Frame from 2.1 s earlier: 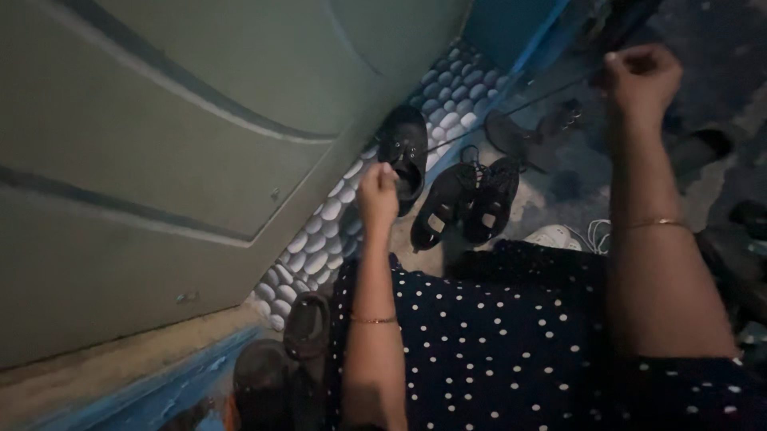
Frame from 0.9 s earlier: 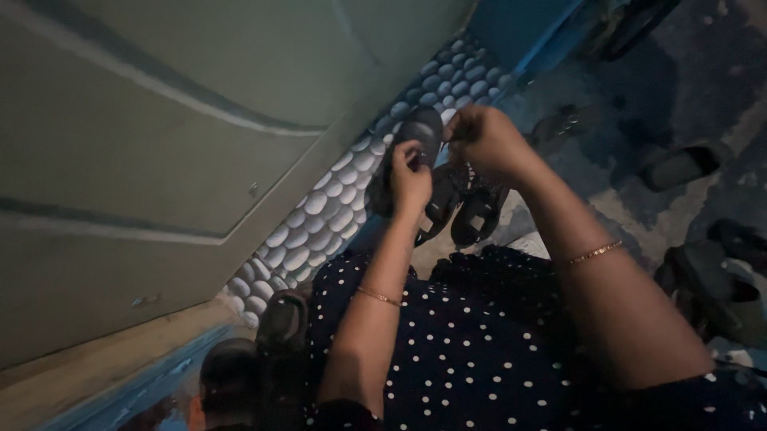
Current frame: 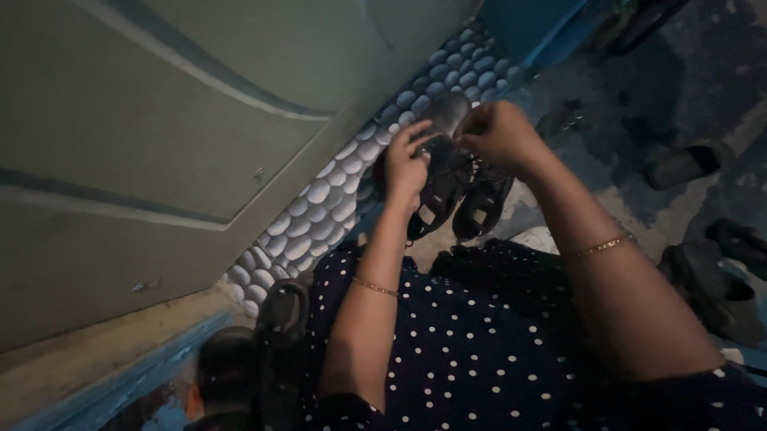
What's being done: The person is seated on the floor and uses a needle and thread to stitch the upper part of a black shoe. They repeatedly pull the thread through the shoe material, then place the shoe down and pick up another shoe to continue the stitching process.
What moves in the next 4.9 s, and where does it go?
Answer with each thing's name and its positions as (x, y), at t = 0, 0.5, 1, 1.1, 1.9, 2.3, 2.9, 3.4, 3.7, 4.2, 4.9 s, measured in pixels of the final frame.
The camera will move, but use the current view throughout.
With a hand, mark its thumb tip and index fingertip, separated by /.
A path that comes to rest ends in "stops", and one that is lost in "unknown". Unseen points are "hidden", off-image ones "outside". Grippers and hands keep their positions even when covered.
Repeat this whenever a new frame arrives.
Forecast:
black lace-up shoe: (429, 136) (420, 124) (420, 121) (420, 121) (421, 119) (420, 124) (426, 124) (430, 127) (433, 132) (425, 136) (408, 138)
black shoelace: (455, 139) (451, 132) (437, 129) (434, 128) (432, 129) (428, 132) (435, 132) (438, 138) (435, 134) (439, 136) (461, 103)
left hand: (427, 155)/(428, 124) (408, 136)/(398, 114) (409, 136)/(404, 114) (409, 136)/(405, 115) (409, 136)/(406, 117) (415, 138)/(414, 121) (420, 139)/(426, 126) (429, 141)/(434, 125) (425, 134)/(429, 115) (434, 165)/(428, 148) (423, 158)/(431, 151)
right hand: (463, 143)/(462, 134) (458, 132)/(458, 129) (441, 132)/(443, 130) (440, 131)/(444, 129) (436, 133)/(440, 133) (435, 134)/(441, 130) (441, 135)/(445, 127) (442, 142)/(445, 128) (437, 140)/(445, 133) (445, 136)/(450, 137) (482, 74)/(487, 71)

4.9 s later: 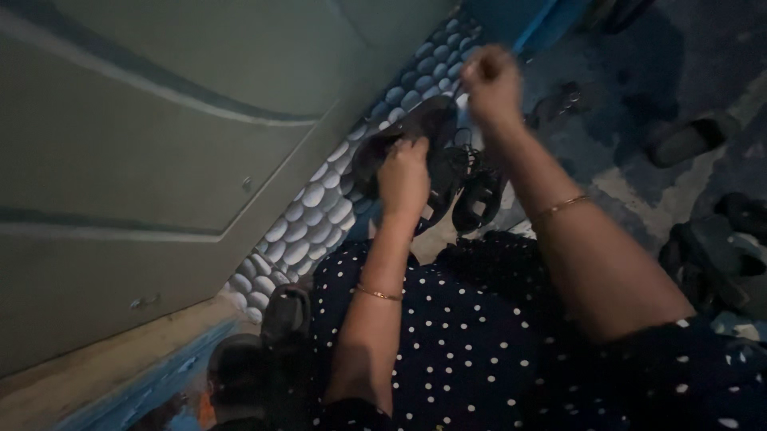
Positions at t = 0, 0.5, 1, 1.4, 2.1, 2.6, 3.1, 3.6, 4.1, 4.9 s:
black lace-up shoe: (401, 136) (410, 143) (407, 142) (402, 123) (408, 119) (405, 122) (398, 141) (391, 136) (388, 137) (383, 162)
black shoelace: (453, 98) (504, 92) (432, 133) (416, 132) (420, 119) (422, 117) (477, 72) (398, 131) (371, 150) (350, 125)
left hand: (417, 155)/(425, 148) (403, 130)/(392, 142) (391, 133)/(385, 125) (399, 138)/(390, 128) (409, 137)/(401, 125) (414, 138)/(408, 125) (402, 143)/(390, 128) (394, 135)/(363, 113) (358, 113)/(359, 97) (356, 99)/(360, 98)
right hand: (472, 68)/(477, 65) outside (441, 134)/(437, 125) (423, 131)/(425, 130) (426, 122)/(430, 124) (429, 115)/(428, 108) (563, 8)/outside (418, 90)/(421, 84) (419, 117)/(421, 113) (397, 127)/(406, 134)

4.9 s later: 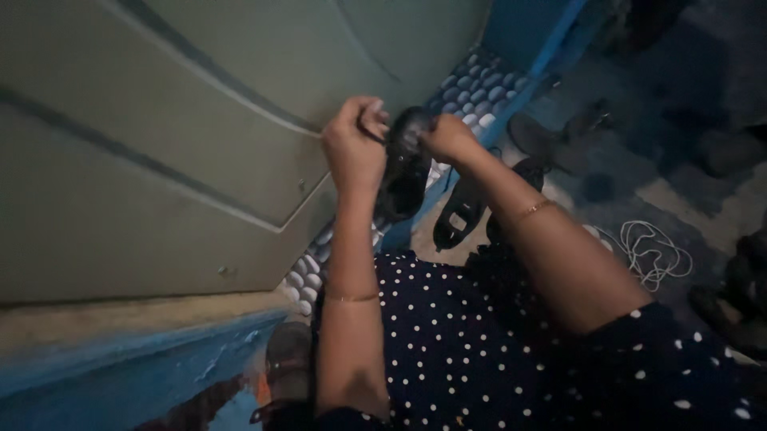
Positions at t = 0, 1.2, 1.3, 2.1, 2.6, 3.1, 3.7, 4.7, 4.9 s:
black lace-up shoe: (406, 164) (436, 206) (434, 207) (421, 186) (428, 186) (422, 188) (411, 186) (407, 166) (405, 161)
black shoelace: (376, 134) (418, 150) (418, 154) (407, 129) (442, 111) (438, 109) (440, 111) (352, 189) (350, 179)
left hand: (371, 105)/(375, 104) (394, 63)/(400, 69) (388, 52)/(392, 61) (392, 56)/(389, 55) (422, 41)/(419, 37) (430, 35)/(428, 32) (371, 49)/(365, 46) (405, 184)/(396, 178) (407, 180)/(395, 175)
right hand: (422, 137)/(431, 143) (459, 98)/(447, 97) (469, 89)/(455, 88) (443, 58)/(440, 42) (434, 36)/(432, 37) (442, 29)/(435, 39) (466, 42)/(463, 56) (434, 150)/(426, 145) (435, 159)/(422, 154)

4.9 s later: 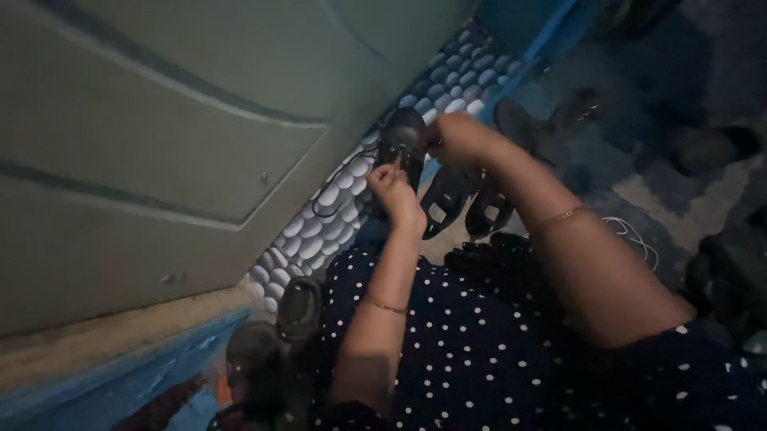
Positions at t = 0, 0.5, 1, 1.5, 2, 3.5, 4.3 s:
black lace-up shoe: (400, 152) (408, 151) (411, 161) (413, 160) (419, 155) (414, 144) (419, 165)
black shoelace: (342, 171) (346, 174) (354, 178) (348, 179) (355, 177) (351, 179) (446, 109)
left hand: (402, 173)/(389, 167) (389, 160)/(391, 149) (406, 161)/(396, 157) (390, 154)/(387, 152) (399, 150)/(397, 151) (401, 149)/(401, 142) (408, 161)/(414, 153)
right hand: (434, 154)/(421, 148) (419, 156)/(422, 148) (433, 156)/(431, 148) (432, 155)/(433, 147) (420, 153)/(422, 144) (413, 132)/(413, 123) (491, 37)/(487, 28)

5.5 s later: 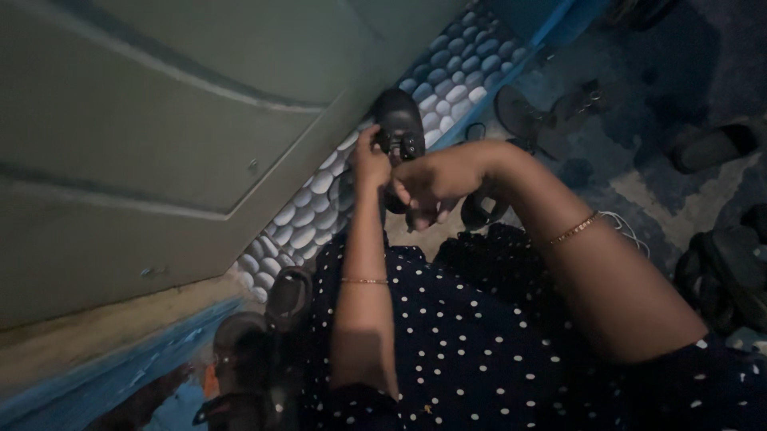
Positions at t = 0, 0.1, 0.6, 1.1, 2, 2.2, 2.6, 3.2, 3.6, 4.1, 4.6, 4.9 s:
black lace-up shoe: (399, 144) (400, 141) (403, 145) (405, 143) (411, 133) (409, 134) (411, 135) (410, 128) stops
black shoelace: (394, 156) (392, 148) (396, 142) (391, 135) (380, 135) (379, 125) (385, 121) (428, 125) (432, 128) stops
left hand: (375, 143)/(373, 125) (377, 143)/(374, 127) (380, 142)/(376, 133) (378, 136)/(371, 131) (360, 139)/(356, 152) (363, 120)/(366, 136) (322, 135)/(356, 132) (415, 134)/(425, 121) (418, 133)/(420, 125) (422, 126)/(421, 123) stops
right hand: (420, 204)/(404, 198) (420, 179)/(409, 174) (424, 158)/(430, 138) (424, 151)/(428, 129) (437, 136)/(443, 122) (433, 141)/(439, 123) (432, 140)/(436, 114) (431, 133)/(438, 128) (440, 136)/(440, 131) (440, 135)/(438, 129) (440, 136)/(438, 129) (443, 128)/(440, 127)

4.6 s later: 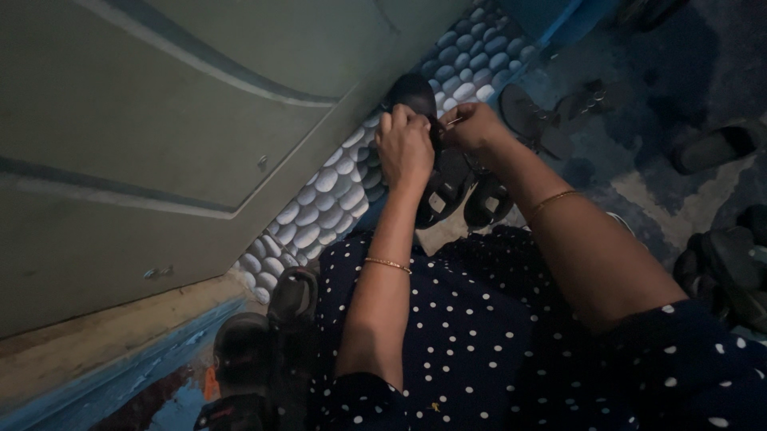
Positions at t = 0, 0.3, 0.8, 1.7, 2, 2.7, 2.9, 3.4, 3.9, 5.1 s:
black shoelace: (440, 127) (438, 128) (442, 123) (476, 107) (437, 135) (399, 124) stops
left hand: (428, 125)/(427, 122) (428, 126)/(429, 123) (427, 135)/(415, 106) (382, 140)/(379, 126) (359, 141)/(359, 129) (397, 127)/(391, 122) stops
right hand: (443, 135)/(441, 128) (446, 128)/(442, 127) (449, 109)/(451, 112) (515, 28)/(521, 26) (447, 102)/(446, 94) (410, 134)/(418, 121) (408, 130)/(414, 118) stops

